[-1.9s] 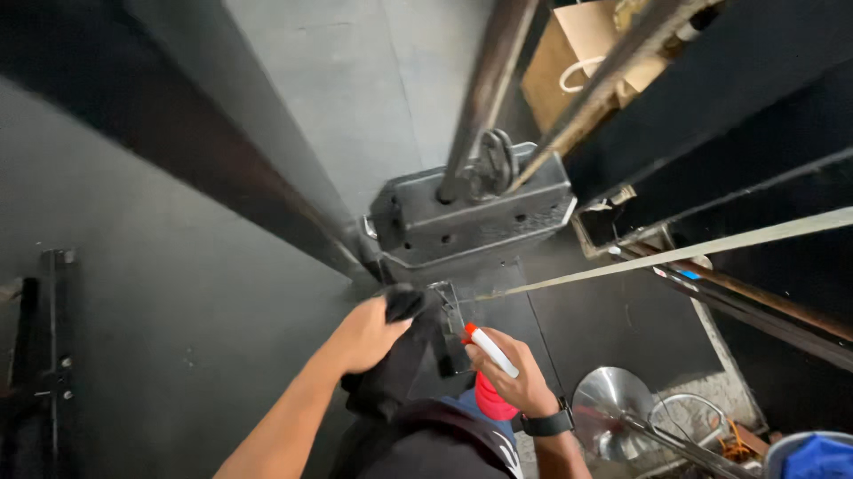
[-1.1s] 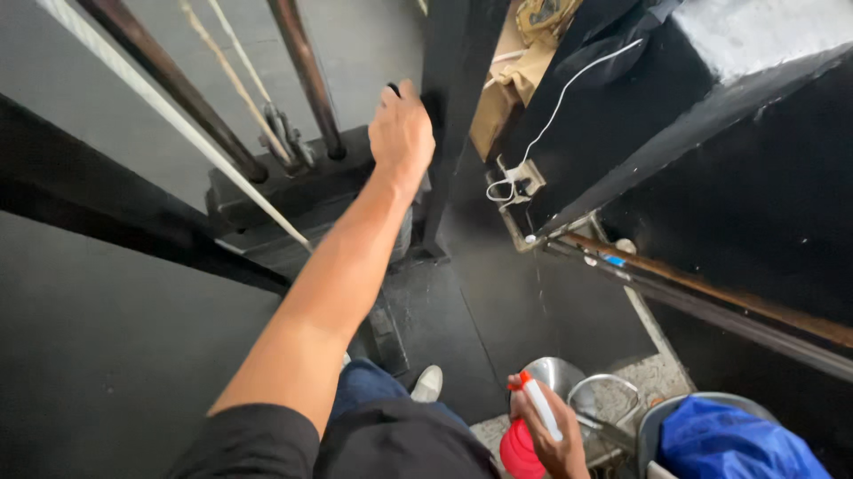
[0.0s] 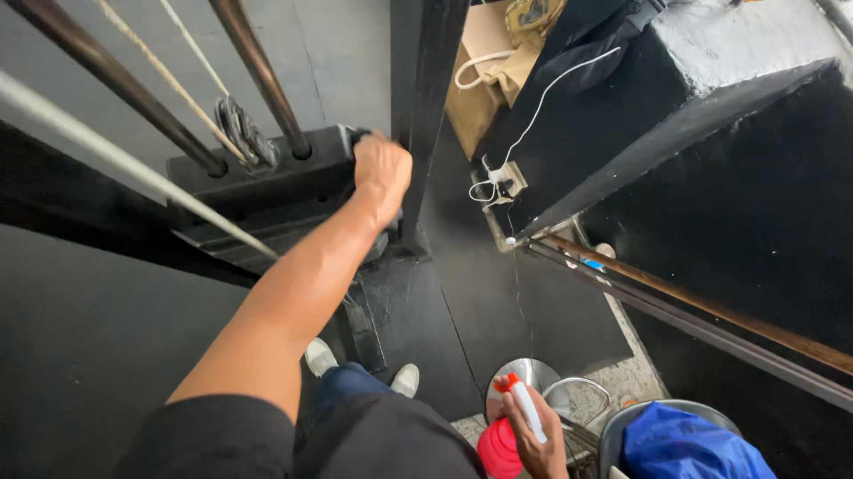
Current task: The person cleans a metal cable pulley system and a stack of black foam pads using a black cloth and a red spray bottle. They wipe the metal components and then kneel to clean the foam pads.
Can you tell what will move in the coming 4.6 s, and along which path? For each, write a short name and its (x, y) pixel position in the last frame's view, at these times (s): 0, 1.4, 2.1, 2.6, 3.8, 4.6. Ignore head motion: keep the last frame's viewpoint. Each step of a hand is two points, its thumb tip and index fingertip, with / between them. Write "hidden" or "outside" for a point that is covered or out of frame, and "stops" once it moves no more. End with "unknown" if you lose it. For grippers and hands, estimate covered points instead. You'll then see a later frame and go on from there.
black cloth: (360, 138) (279, 367) outside (51, 447) (210, 329) (236, 228)
red spray bottle: (509, 431) (476, 401) (291, 388) (233, 378) (421, 395) (413, 352)
left hand: (384, 162)/(391, 168) (264, 370)/(280, 361) outside (50, 422)/(43, 412) (216, 323)/(190, 317) (234, 232)/(224, 216)
right hand: (507, 397)/(497, 382) (462, 373)/(452, 361) (264, 374)/(283, 380) (212, 359)/(223, 356) (402, 381)/(398, 366) (402, 337)/(392, 322)

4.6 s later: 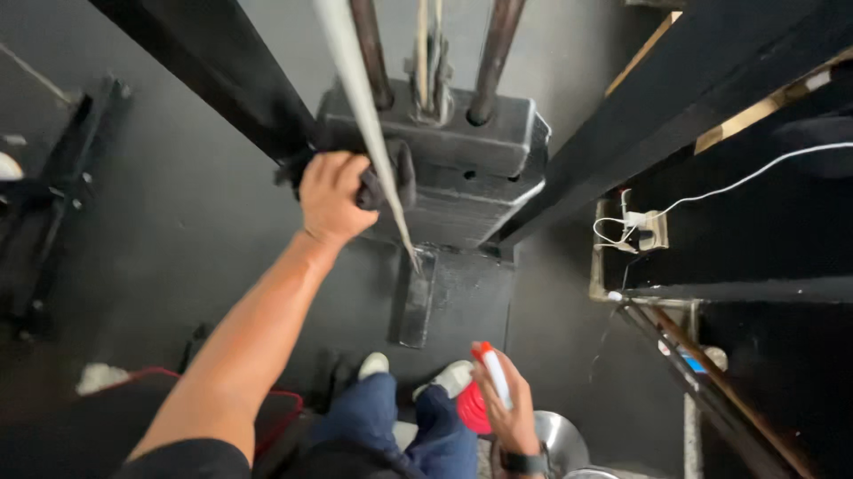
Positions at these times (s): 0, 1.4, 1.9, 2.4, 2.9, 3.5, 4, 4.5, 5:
black cloth: (371, 180) hidden (394, 240) (384, 281) (397, 293) (394, 294) (393, 301) (390, 297) (403, 312)
red spray bottle: (482, 392) (449, 341) (448, 337) (434, 345) (433, 342) (439, 343) (435, 344) stops
right hand: (478, 370)/(474, 347) (446, 329)/(443, 315) (450, 322)/(450, 306) (423, 329)/(418, 318) (415, 325)/(419, 330) (421, 325)/(424, 327) (417, 324)/(419, 328) stops

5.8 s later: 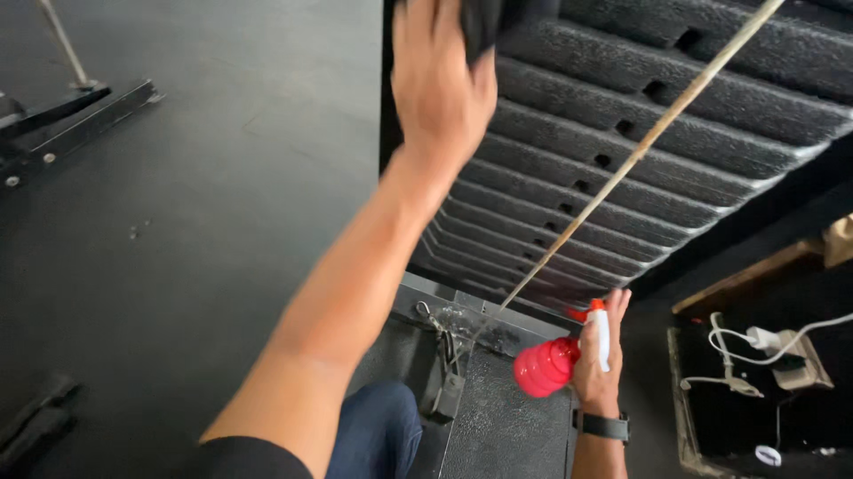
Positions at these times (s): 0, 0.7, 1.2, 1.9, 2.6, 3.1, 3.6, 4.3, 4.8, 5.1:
black cloth: (496, 20) (437, 157) hidden hidden (455, 51) (437, 70) (433, 110) (430, 147) outside (428, 168)
left hand: (477, 80)/(450, 13) (438, 181)/(407, 148) unknown
right hand: (592, 326)/(618, 297) (588, 313)/(619, 291) (587, 311)/(621, 292) (586, 312)/(619, 289) (588, 313)/(621, 292) (579, 315)/(618, 291) stops

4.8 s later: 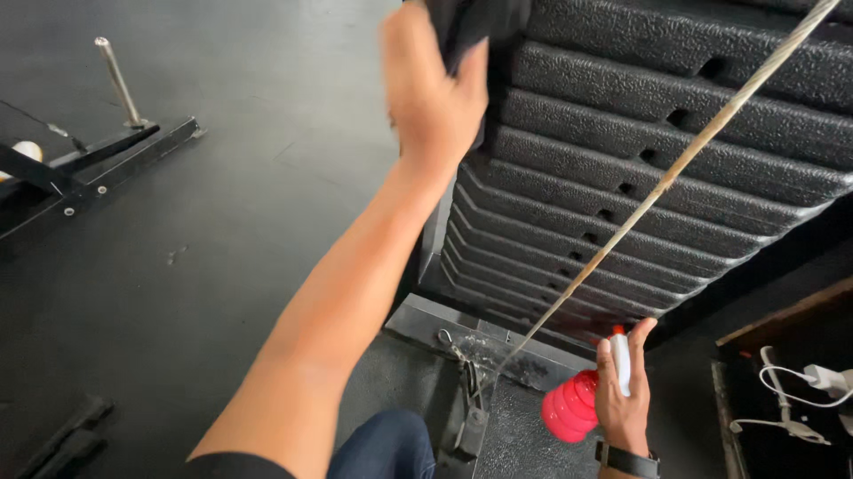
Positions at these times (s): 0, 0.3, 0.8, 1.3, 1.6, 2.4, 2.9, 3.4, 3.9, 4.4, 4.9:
black cloth: (476, 33) (447, 195) (480, 85) (481, 92) (457, 202) (490, 184) (486, 275) (639, 81) (583, 164) (494, 292) hidden
left hand: (467, 50)/(423, 15) (440, 211)/(429, 194) (483, 122)/(454, 94) (486, 115)/(454, 88) (466, 225)/(440, 205) (481, 186)/(465, 158) (494, 283)/(491, 286) (584, 89)/(582, 82) (531, 205)/(535, 185) (508, 305)/(513, 308) unknown

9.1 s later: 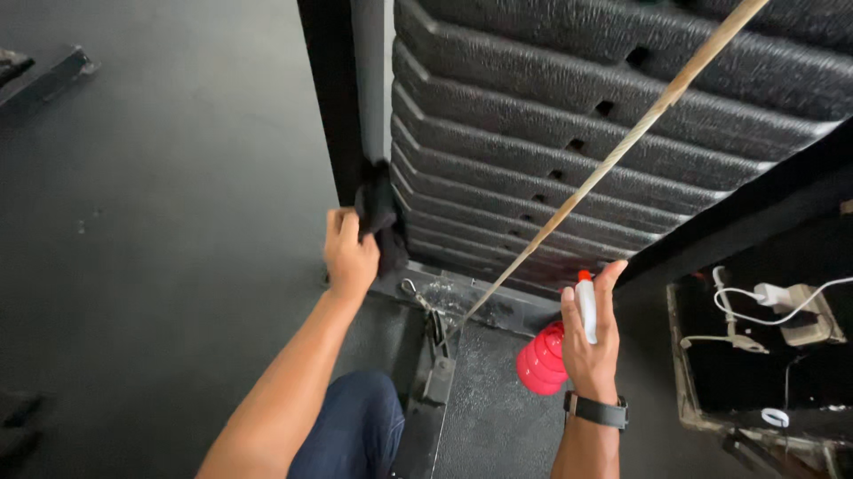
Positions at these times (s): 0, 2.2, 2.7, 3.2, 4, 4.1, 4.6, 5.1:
black cloth: (381, 217) hidden hidden outside outside outside outside (399, 64)
right hand: (570, 292)/(624, 261) (574, 297)/(627, 264) (586, 303)/(623, 268) (575, 301)/(626, 267) stops

